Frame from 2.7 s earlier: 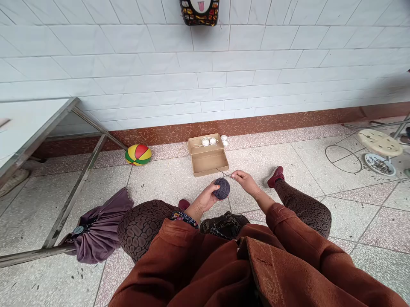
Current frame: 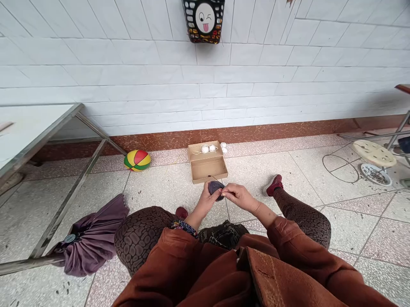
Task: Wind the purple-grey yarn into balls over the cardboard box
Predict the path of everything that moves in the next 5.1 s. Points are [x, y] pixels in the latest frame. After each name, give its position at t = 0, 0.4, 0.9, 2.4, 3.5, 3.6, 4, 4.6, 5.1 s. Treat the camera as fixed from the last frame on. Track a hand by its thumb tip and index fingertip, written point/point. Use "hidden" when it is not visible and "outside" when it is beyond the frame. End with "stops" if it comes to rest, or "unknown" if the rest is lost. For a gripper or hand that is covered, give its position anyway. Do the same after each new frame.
large purple-grey yarn ball: [217, 190] [224, 198] [220, 192] [222, 195] [225, 199] [226, 199] [224, 199] [213, 187] [221, 196]
left hand: [221, 189]/[216, 183] [226, 196]/[226, 187] [217, 192]/[221, 182] [221, 195]/[223, 183] [226, 198]/[227, 189] [227, 199]/[229, 189] [226, 197]/[225, 187] [213, 185]/[211, 182] [220, 191]/[222, 187]
right hand: [222, 194]/[222, 196] [221, 188]/[222, 188] [228, 183]/[227, 187] [225, 183]/[226, 186] [223, 183]/[223, 186] [223, 185]/[222, 187] [225, 183]/[224, 185] [223, 198]/[222, 199] [222, 192]/[223, 193]

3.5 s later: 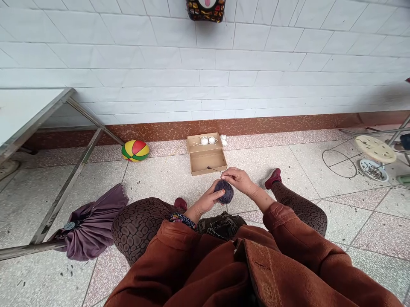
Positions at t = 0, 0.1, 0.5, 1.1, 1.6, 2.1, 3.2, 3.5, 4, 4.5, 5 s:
large purple-grey yarn ball: [224, 192] [224, 192] [222, 192] [212, 180] [220, 189] [224, 194] [211, 180] [221, 191] [215, 181] [213, 181] [224, 192]
left hand: [224, 191]/[226, 181] [226, 192]/[227, 182] [224, 190]/[224, 180] [212, 177]/[209, 174] [219, 184]/[220, 180] [228, 196]/[228, 185] [214, 180]/[209, 172] [223, 192]/[224, 179] [213, 184]/[215, 173] [216, 180]/[213, 172] [222, 193]/[225, 177]
right hand: [222, 176]/[222, 179] [221, 178]/[220, 180] [224, 175]/[223, 177] [222, 191]/[220, 192] [221, 185]/[222, 186] [225, 176]/[229, 179] [220, 194]/[220, 197] [222, 178]/[223, 181] [226, 181]/[224, 184] [220, 187]/[220, 189] [227, 176]/[227, 179]

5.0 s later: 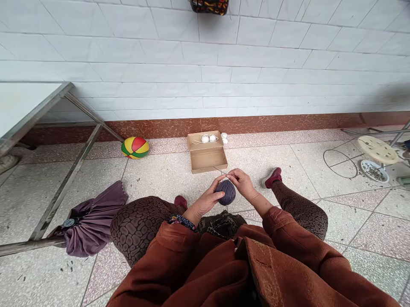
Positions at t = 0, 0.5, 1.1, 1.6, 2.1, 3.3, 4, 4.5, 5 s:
large purple-grey yarn ball: [225, 192] [207, 174] [217, 184] [224, 190] [214, 177] [219, 187] [207, 175] [225, 192] [208, 174]
left hand: [224, 193]/[226, 177] [205, 173]/[206, 167] [220, 186]/[220, 175] [218, 188]/[227, 176] [211, 176]/[213, 172] [213, 187]/[222, 176] [209, 176]/[205, 167] [219, 190]/[228, 178] [211, 176]/[206, 168]
right hand: [228, 176]/[228, 178] [224, 187]/[220, 187] [224, 181]/[222, 183] [229, 176]/[228, 180] [224, 189]/[222, 191] [226, 186]/[225, 189] [221, 197]/[218, 198] [231, 176]/[228, 179] [221, 195]/[219, 196]

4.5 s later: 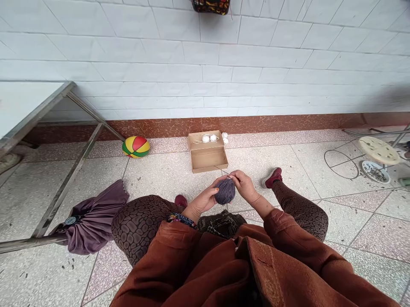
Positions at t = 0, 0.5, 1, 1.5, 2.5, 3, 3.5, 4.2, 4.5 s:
large purple-grey yarn ball: [225, 191] [208, 174] [223, 187] [221, 183] [228, 195] [219, 182] [228, 202] [217, 182] [231, 202]
left hand: [219, 190]/[228, 177] [211, 176]/[206, 167] [225, 189]/[227, 181] [217, 186]/[224, 176] [224, 198]/[229, 180] [219, 184]/[220, 175] [228, 204]/[232, 186] [218, 184]/[218, 174] [227, 203]/[232, 182]
right hand: [231, 176]/[229, 178] [221, 194]/[219, 196] [229, 176]/[228, 178] [228, 186]/[229, 189] [227, 181]/[227, 185] [227, 189]/[227, 192] [230, 189]/[229, 190] [227, 194]/[226, 196] [232, 185]/[231, 189]

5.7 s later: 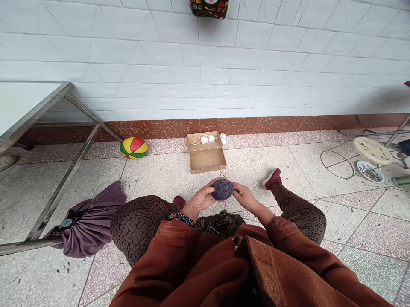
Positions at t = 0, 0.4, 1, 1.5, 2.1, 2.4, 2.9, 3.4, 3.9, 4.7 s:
large purple-grey yarn ball: [222, 189] [215, 182] [215, 172] [217, 172] [199, 156] [213, 172] [210, 168] [216, 178] [211, 167] [204, 162]
left hand: [216, 189]/[226, 179] [217, 184]/[217, 175] [211, 169]/[218, 167] [213, 168]/[218, 158] [195, 153]/[199, 151] [215, 175]/[214, 158] [209, 167]/[213, 161] [215, 180]/[218, 163] [209, 169]/[213, 159] [205, 162]/[207, 155]
right hand: [229, 189]/[228, 193] [225, 196]/[224, 198] [225, 187]/[225, 190] [219, 157]/[219, 162] [235, 170]/[231, 172] [225, 170]/[222, 172] [217, 179]/[216, 182] [220, 168]/[218, 170] [217, 179]/[216, 183] [216, 183]/[216, 187]

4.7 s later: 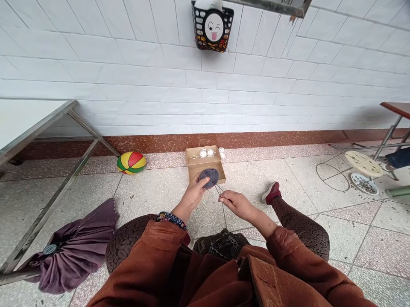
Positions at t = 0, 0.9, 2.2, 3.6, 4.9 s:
large purple-grey yarn ball: [208, 178] [221, 195] [216, 184] [214, 178] [213, 185]
small purple-grey yarn bundle: hidden hidden [236, 195] [231, 187] [221, 198]
left hand: [210, 178]/[210, 171] [221, 201]/[225, 181] [210, 183]/[218, 179] [208, 178]/[214, 171] [219, 190]/[214, 179]
right hand: [220, 200]/[220, 205] [229, 186]/[228, 191] [229, 198]/[228, 191] [228, 196]/[227, 196] [225, 199]/[221, 199]

